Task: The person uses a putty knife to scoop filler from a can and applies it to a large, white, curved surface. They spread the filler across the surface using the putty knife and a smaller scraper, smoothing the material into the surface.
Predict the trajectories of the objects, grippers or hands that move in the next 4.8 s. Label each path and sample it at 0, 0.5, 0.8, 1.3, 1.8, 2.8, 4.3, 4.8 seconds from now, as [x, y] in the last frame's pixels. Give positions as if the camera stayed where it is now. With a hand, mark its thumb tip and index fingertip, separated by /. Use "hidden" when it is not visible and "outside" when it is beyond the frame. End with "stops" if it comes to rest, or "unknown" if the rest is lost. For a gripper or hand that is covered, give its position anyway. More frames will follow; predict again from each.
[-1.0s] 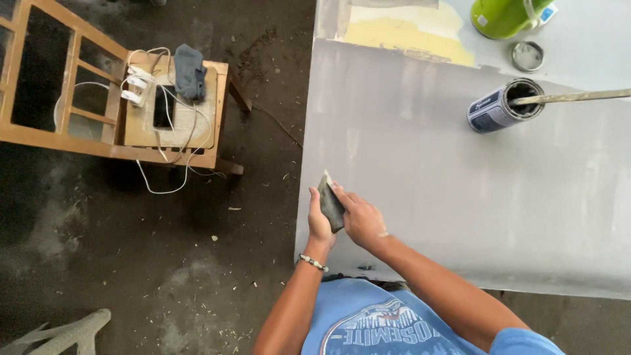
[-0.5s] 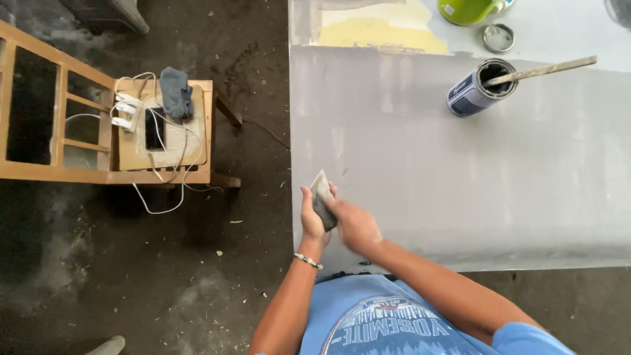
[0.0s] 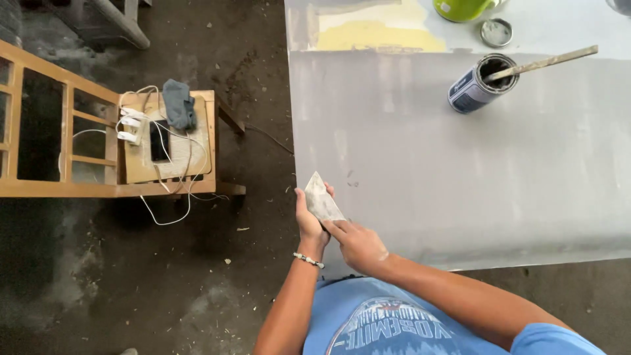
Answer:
wide filler-stained metal scraper: [321, 200] [326, 200] [319, 198] [318, 196] [327, 199] [339, 198] [341, 203] [336, 197]
small dark scraper blade: [326, 227] [323, 224] [321, 222] [318, 220] hidden hidden [345, 199] [345, 215]
left hand: [298, 188]/[328, 182] [301, 187]/[328, 182] [301, 188]/[326, 181] [300, 185]/[327, 181] [312, 188]/[335, 184] [315, 185]/[344, 178] [315, 189]/[346, 180] [312, 190]/[341, 182]
right hand: [347, 225]/[326, 209] [340, 219]/[323, 202] [334, 213]/[323, 192] [333, 215]/[318, 197] [338, 210]/[327, 189] [362, 223]/[345, 204] [360, 219]/[344, 203] [361, 225]/[343, 206]

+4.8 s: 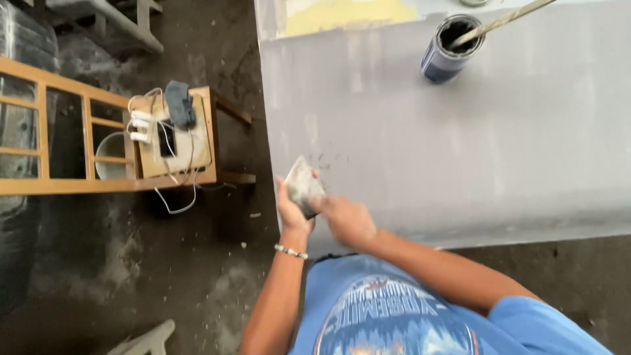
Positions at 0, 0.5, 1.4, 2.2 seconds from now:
wide filler-stained metal scraper: [304, 187] [308, 190] [284, 191] [316, 204]
small dark scraper blade: [315, 204] [317, 209] [327, 204] [332, 181]
left hand: [278, 182]/[308, 172] [278, 181]/[309, 170] [250, 185]/[277, 164] [303, 191]/[310, 187]
right hand: [333, 213]/[312, 195] [331, 212]/[311, 193] [341, 220]/[320, 200] [337, 182]/[329, 166]

